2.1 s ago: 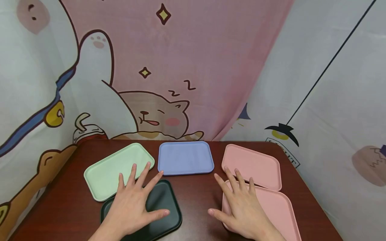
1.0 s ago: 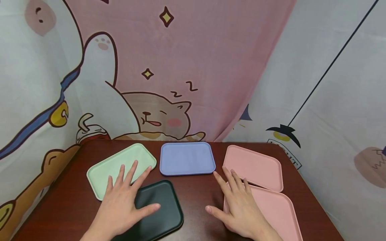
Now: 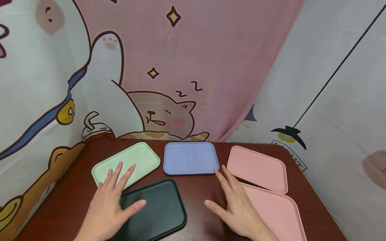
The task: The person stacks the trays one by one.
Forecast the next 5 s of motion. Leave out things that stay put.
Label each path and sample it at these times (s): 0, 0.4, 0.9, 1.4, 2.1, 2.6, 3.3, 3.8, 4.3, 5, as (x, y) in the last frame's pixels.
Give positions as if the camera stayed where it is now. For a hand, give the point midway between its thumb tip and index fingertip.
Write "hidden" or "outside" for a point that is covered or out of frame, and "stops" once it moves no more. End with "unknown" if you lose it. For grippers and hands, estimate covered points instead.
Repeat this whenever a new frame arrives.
left hand: (144, 181) (137, 182) (127, 184) (119, 186) (113, 191) (111, 192) (109, 193) stops
right hand: (215, 186) (215, 183) (212, 181) (208, 179) (204, 181) (200, 182) (194, 181) (191, 183) (189, 185) (186, 185)

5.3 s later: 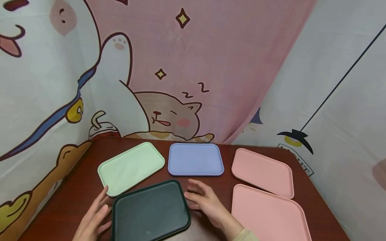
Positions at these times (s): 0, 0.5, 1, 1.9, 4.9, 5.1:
dark green tray: (151, 212) (151, 212) (151, 212) (152, 209) (163, 199) (166, 198)
left hand: (112, 193) (110, 192) (109, 193) (106, 197) (129, 201) (131, 199)
right hand: (191, 187) (190, 187) (189, 189) (189, 189) (202, 191) (205, 189)

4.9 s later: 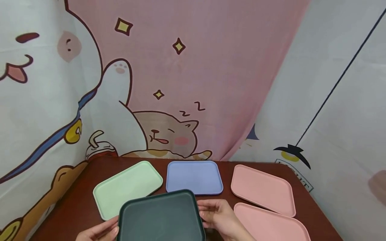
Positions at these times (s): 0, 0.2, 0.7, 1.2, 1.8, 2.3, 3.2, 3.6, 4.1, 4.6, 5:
dark green tray: (161, 220) (164, 217) (169, 218) (174, 217) (180, 218) (183, 219) (189, 219) (191, 220) (192, 222) (192, 224) (193, 225)
left hand: (125, 223) (127, 220) (133, 216) (137, 214) (143, 212) (147, 211) (155, 209) (158, 210) (160, 211) (161, 213) (162, 214)
right hand: (201, 210) (204, 207) (210, 205) (215, 205) (221, 206) (225, 207) (230, 209) (232, 210) (231, 213) (232, 216) (231, 218)

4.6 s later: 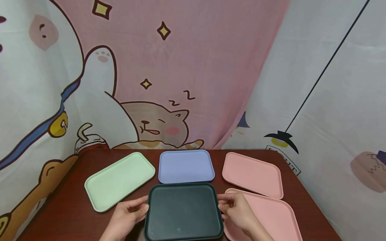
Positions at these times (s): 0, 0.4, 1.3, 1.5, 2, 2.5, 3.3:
left hand: (153, 203) (154, 204) (155, 206) (155, 207) (154, 208) (154, 205) (179, 194)
right hand: (222, 203) (222, 204) (222, 204) (222, 203) (221, 205) (222, 203) (256, 201)

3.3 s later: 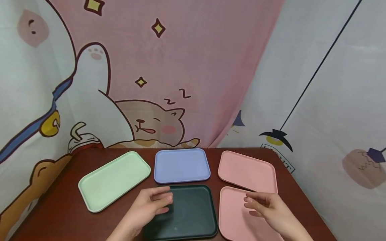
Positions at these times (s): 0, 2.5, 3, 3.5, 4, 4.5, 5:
large pink tray: (253, 218) (254, 215) (255, 215) (258, 215) (258, 214) (258, 213) (251, 210)
left hand: (175, 193) (227, 195) (229, 199) (231, 196) (229, 193) (226, 192) (219, 188)

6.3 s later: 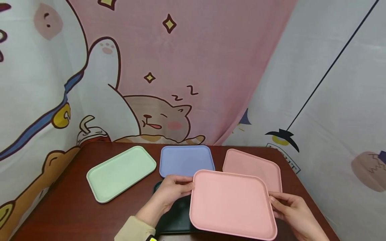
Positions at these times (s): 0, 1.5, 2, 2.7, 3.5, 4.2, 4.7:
large pink tray: (231, 204) (211, 202) (202, 202) (191, 205) (187, 204) stops
left hand: (200, 183) (179, 183) (172, 185) (161, 190) (159, 191) stops
right hand: (272, 197) (251, 193) (241, 192) (228, 195) (222, 195) stops

